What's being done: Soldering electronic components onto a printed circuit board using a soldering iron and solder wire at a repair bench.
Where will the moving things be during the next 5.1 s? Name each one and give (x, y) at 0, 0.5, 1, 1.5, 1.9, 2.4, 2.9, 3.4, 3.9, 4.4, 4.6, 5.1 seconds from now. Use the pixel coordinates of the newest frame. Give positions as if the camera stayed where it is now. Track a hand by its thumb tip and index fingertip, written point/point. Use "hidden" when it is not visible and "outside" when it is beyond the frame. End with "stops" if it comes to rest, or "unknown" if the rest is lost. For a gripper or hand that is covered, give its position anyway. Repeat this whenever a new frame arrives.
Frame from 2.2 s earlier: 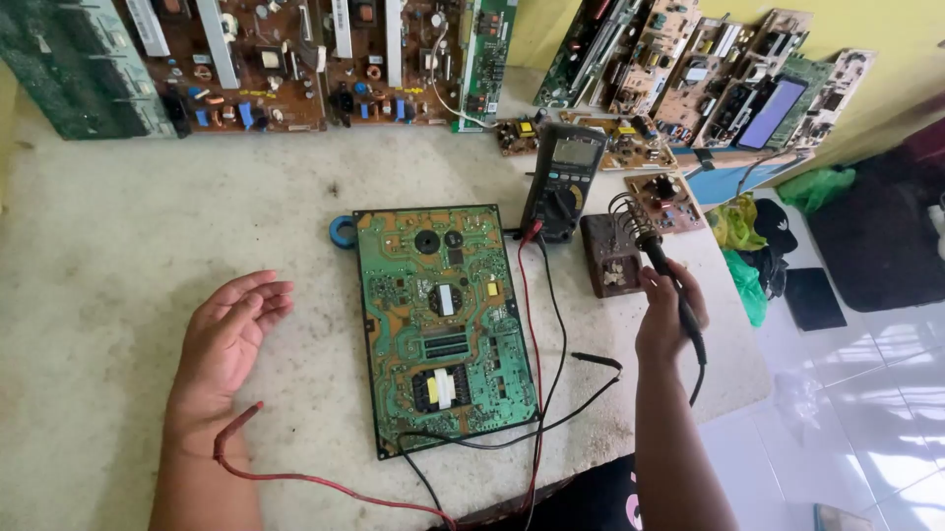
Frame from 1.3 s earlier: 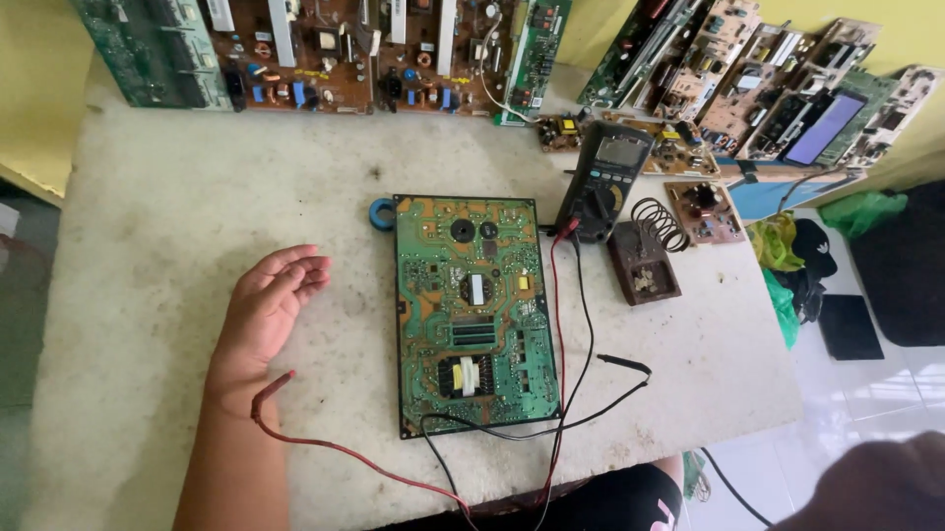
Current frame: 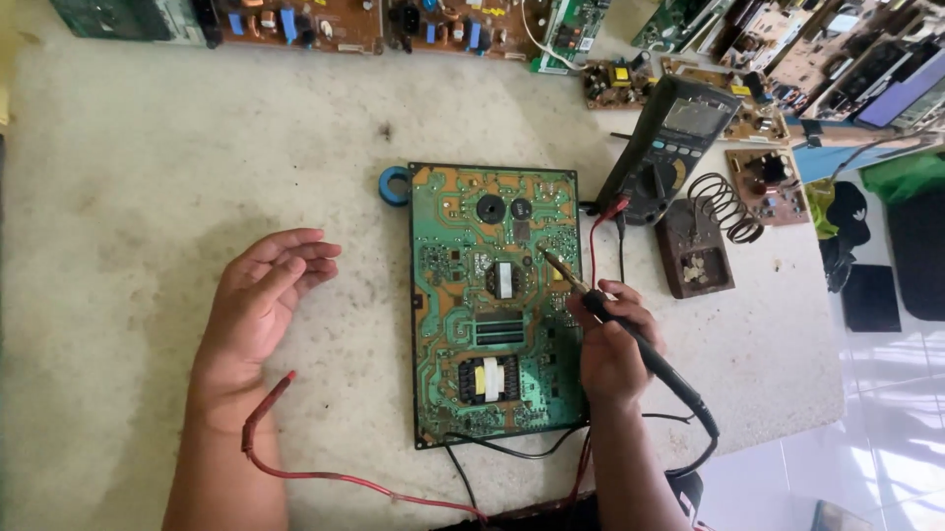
black-handled soldering iron: (623, 330) (626, 347) (621, 347) (618, 346) (618, 346) (618, 346) (619, 347) (620, 347) (616, 336) (590, 333) (582, 332) (580, 334)
right hand: (608, 323)/(610, 310) (600, 336)/(619, 339) (595, 336)/(616, 341) (592, 333)/(612, 338) (593, 334)/(612, 340) (593, 334)/(612, 341) (592, 335)/(612, 340) (593, 335)/(612, 339) (603, 334)/(616, 320) (559, 327)/(579, 323) (548, 328)/(569, 322) (543, 330)/(566, 321)

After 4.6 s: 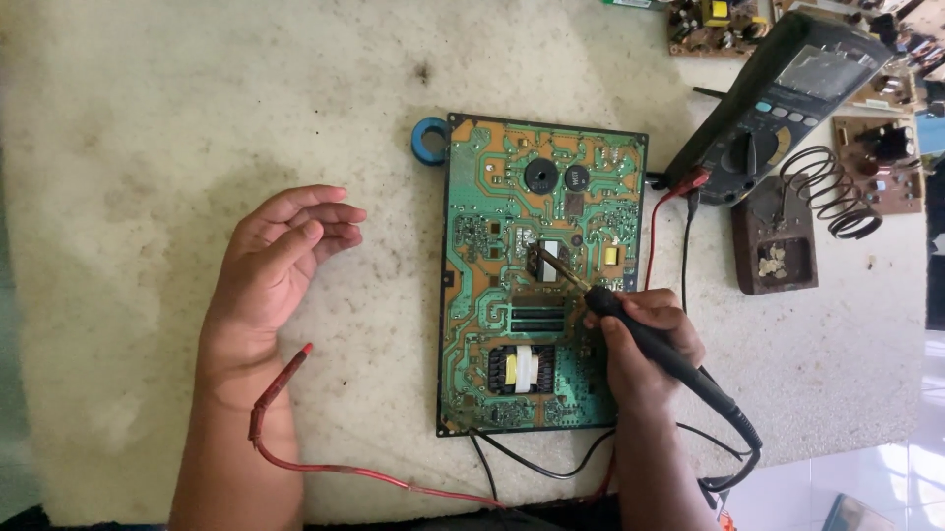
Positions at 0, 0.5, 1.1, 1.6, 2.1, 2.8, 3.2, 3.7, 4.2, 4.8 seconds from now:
black-handled soldering iron: (632, 327) (631, 330) (629, 331) (626, 330) (628, 330) (627, 330) (626, 331) (636, 344) (627, 362) (680, 403)
right hand: (593, 319)/(618, 314) (587, 320)/(615, 313) (602, 323)/(618, 318) (599, 319)/(617, 317) (600, 320)/(616, 319) (587, 319)/(610, 311) (588, 319)/(613, 312) (597, 336)/(621, 331) (601, 356)/(619, 353) (667, 398)/(678, 391)

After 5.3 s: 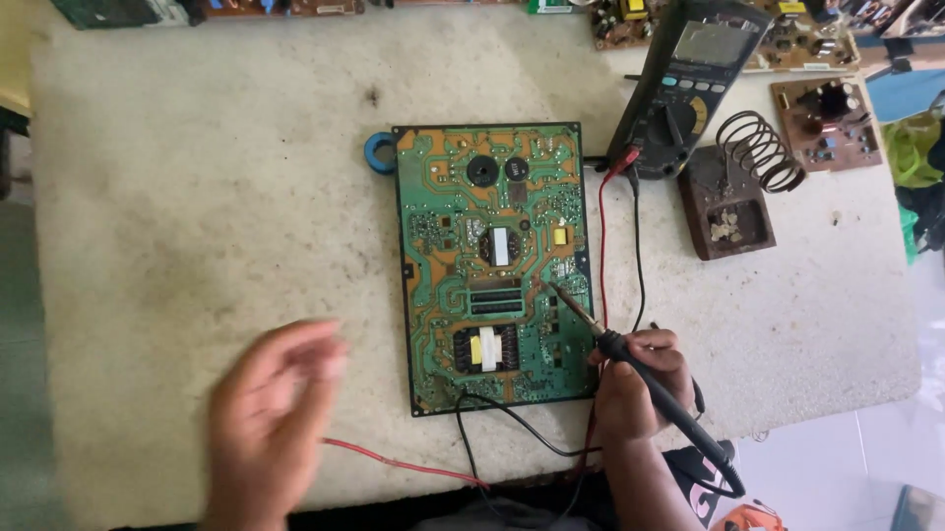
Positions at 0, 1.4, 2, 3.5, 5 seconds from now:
black-handled soldering iron: (638, 373) (633, 374) (622, 381) (616, 373) (616, 372)
large green circuit board with black rim: (495, 267) (453, 247) stops
left hand: (336, 362)/(337, 327) (415, 293)/(356, 261) (160, 337)/(159, 352) (254, 310)/(250, 328) (253, 311)/(252, 329)
right hand: (622, 364)/(631, 358) (612, 369)/(620, 350) (599, 364)/(614, 377) (588, 362)/(603, 360) (587, 361)/(602, 359)

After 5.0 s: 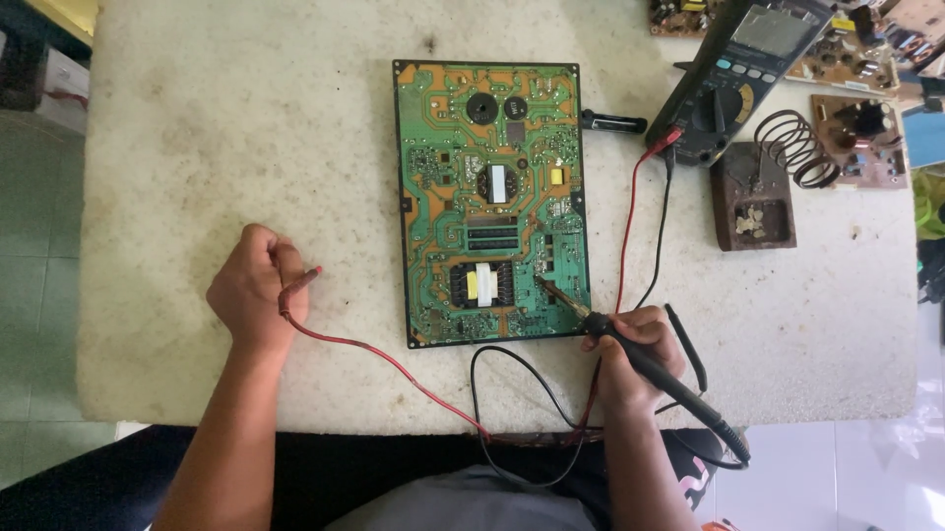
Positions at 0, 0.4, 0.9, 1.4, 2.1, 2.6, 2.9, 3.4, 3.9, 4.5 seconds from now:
left hand: (283, 242)/(278, 259) (282, 241)/(279, 260) (283, 241)/(280, 261) (286, 245)/(282, 262) (287, 242)/(283, 260) (286, 243)/(283, 260) (278, 265)/(284, 267) (278, 270)/(284, 268) (287, 244)/(283, 261) (286, 243)/(283, 264)
right hand: (602, 336)/(617, 336) (602, 336)/(618, 336) (602, 336)/(617, 336) (603, 324)/(618, 322) (590, 324)/(610, 316) (589, 322)/(608, 316) (596, 328)/(609, 325) (595, 326)/(610, 326) (587, 323)/(608, 315) (590, 322)/(611, 316)

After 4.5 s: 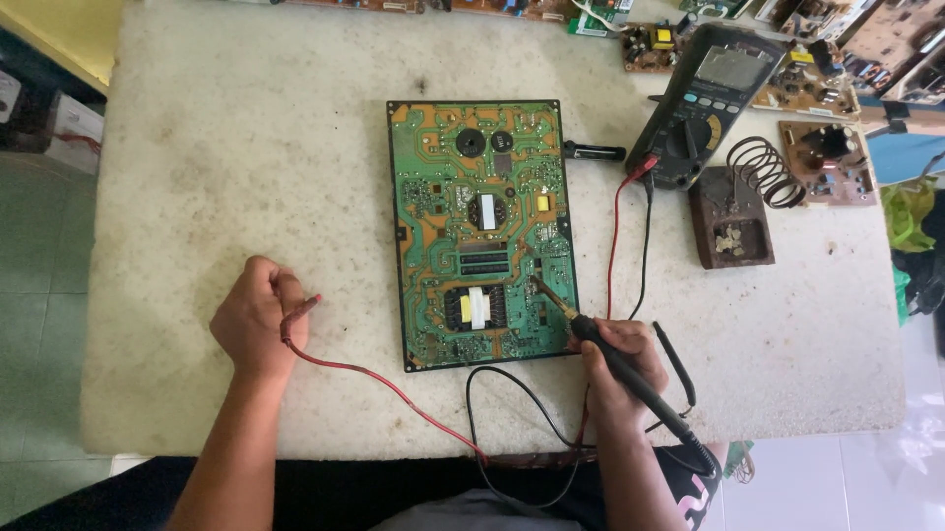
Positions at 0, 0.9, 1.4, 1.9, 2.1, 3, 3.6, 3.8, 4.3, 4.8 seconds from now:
black-handled soldering iron: (608, 355) (621, 357) (621, 356) (620, 356) (619, 356) (623, 357) (629, 370) stops
right hand: (579, 340)/(599, 333) (598, 338)/(612, 336) (597, 337)/(613, 335) (597, 338)/(611, 334) (596, 337)/(611, 334) (601, 339)/(615, 336) (610, 349)/(620, 351) stops

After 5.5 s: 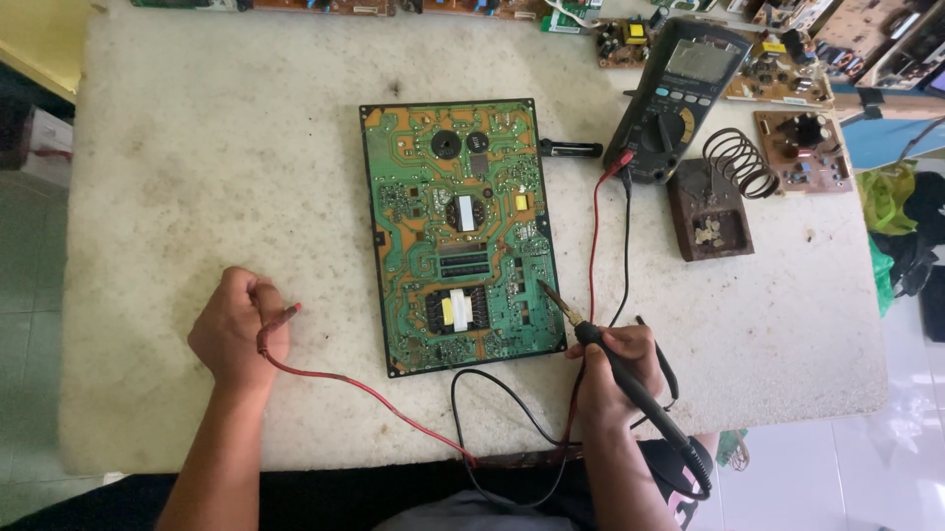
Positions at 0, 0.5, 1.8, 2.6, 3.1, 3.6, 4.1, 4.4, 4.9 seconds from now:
black-handled soldering iron: (611, 363) (612, 364) (619, 366) (619, 366) (619, 365) (618, 366) (618, 366) (624, 371) (631, 377)
left hand: (264, 285)/(261, 300) (261, 283)/(260, 299) (264, 283)/(260, 300) (263, 283)/(257, 299) (263, 282)/(258, 300) (263, 284)/(258, 300) (263, 282)/(260, 301) (274, 303)/(267, 298) (283, 298)/(270, 299)
right hand: (593, 343)/(603, 346) (593, 344)/(604, 347) (600, 346)/(610, 348) (598, 345)/(608, 347) (598, 345)/(609, 348) (599, 346)/(609, 348) (598, 345)/(609, 347) (600, 350)/(612, 358) (608, 363)/(618, 360)

